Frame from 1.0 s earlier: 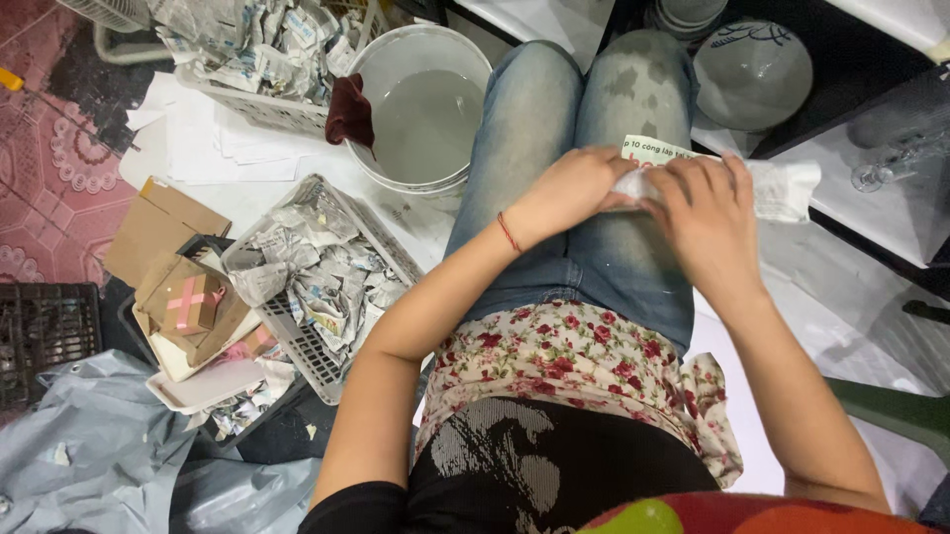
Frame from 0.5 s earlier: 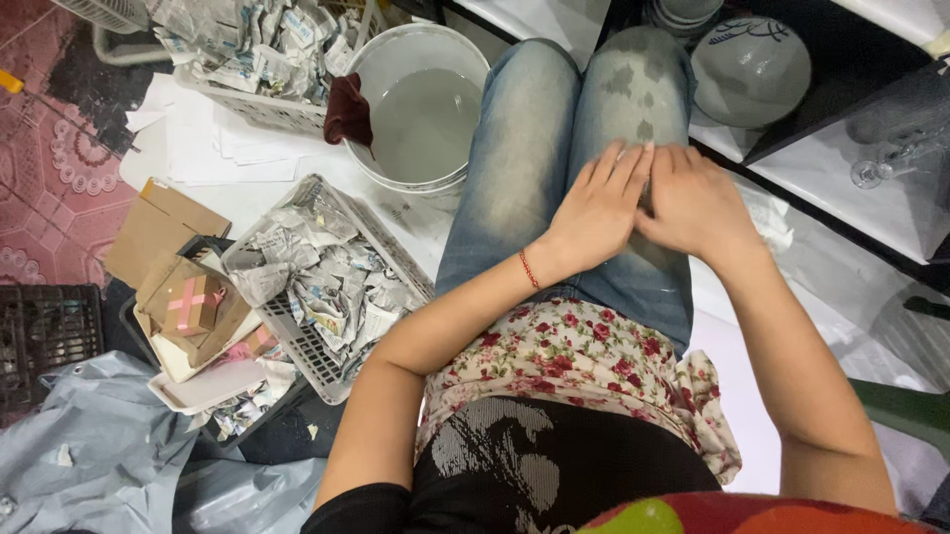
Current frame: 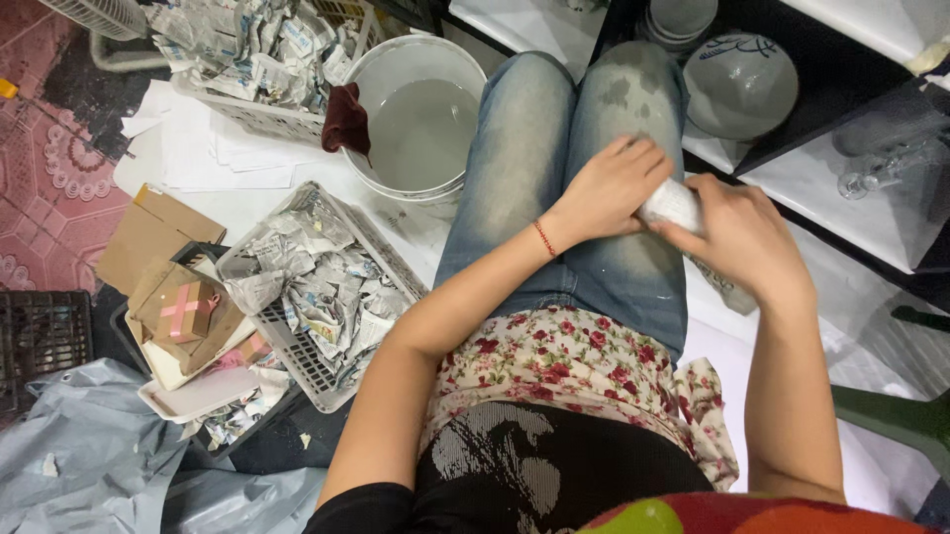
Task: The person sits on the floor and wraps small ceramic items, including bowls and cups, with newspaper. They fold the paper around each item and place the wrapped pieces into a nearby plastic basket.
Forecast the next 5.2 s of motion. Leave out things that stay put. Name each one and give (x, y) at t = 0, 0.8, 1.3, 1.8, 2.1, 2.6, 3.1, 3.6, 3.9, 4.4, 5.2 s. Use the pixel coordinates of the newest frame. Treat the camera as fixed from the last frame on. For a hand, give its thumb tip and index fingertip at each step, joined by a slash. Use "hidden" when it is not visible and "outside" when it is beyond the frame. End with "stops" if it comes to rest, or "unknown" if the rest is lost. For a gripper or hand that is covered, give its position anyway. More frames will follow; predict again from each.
newspaper-wrapped cup: (672, 206) (651, 235) (650, 225) (650, 222) (652, 222) (650, 223) (659, 201) (684, 163) (724, 114) (579, 58) (621, 20)
left hand: (646, 219)/(661, 170) (659, 246)/(664, 203) (663, 243)/(665, 198) (661, 242)/(665, 199) (663, 240)/(664, 198) (661, 241)/(666, 199) (665, 226)/(662, 180) (689, 203)/(671, 142) (693, 183)/(681, 97) (605, 92)/(572, 40) (604, 26)/outside
right hand: (657, 229)/(689, 188) (684, 274)/(671, 246) (670, 244)/(684, 232) (674, 261)/(694, 242) (679, 240)/(692, 236) (666, 243)/(675, 233) (647, 235)/(653, 210) (639, 198)/(699, 145) (674, 153)/(725, 97) (603, 121)/(611, 71) (602, 54)/(589, 37)

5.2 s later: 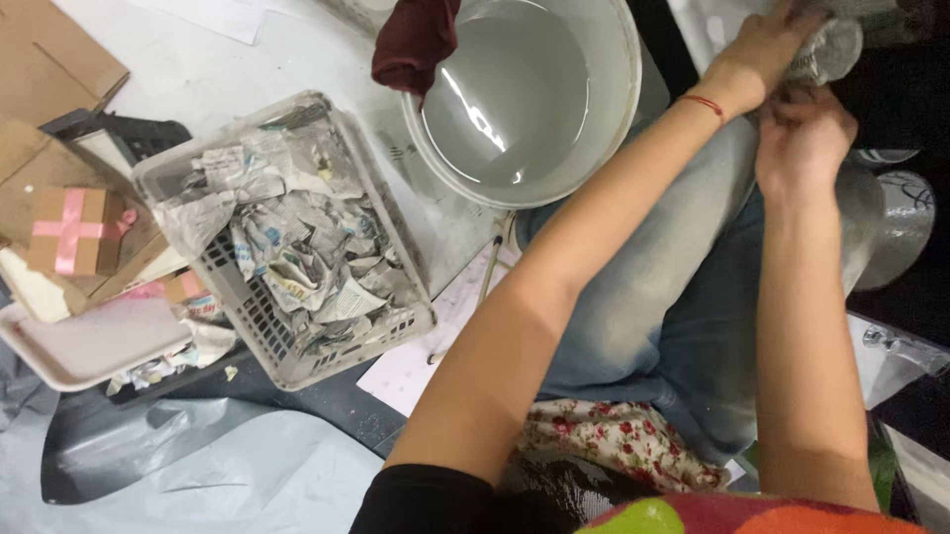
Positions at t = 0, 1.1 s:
left hand: (800, 42)/(834, 0) (628, 145)/(645, 126)
right hand: (795, 102)/(798, 68) (610, 154)/(589, 141)

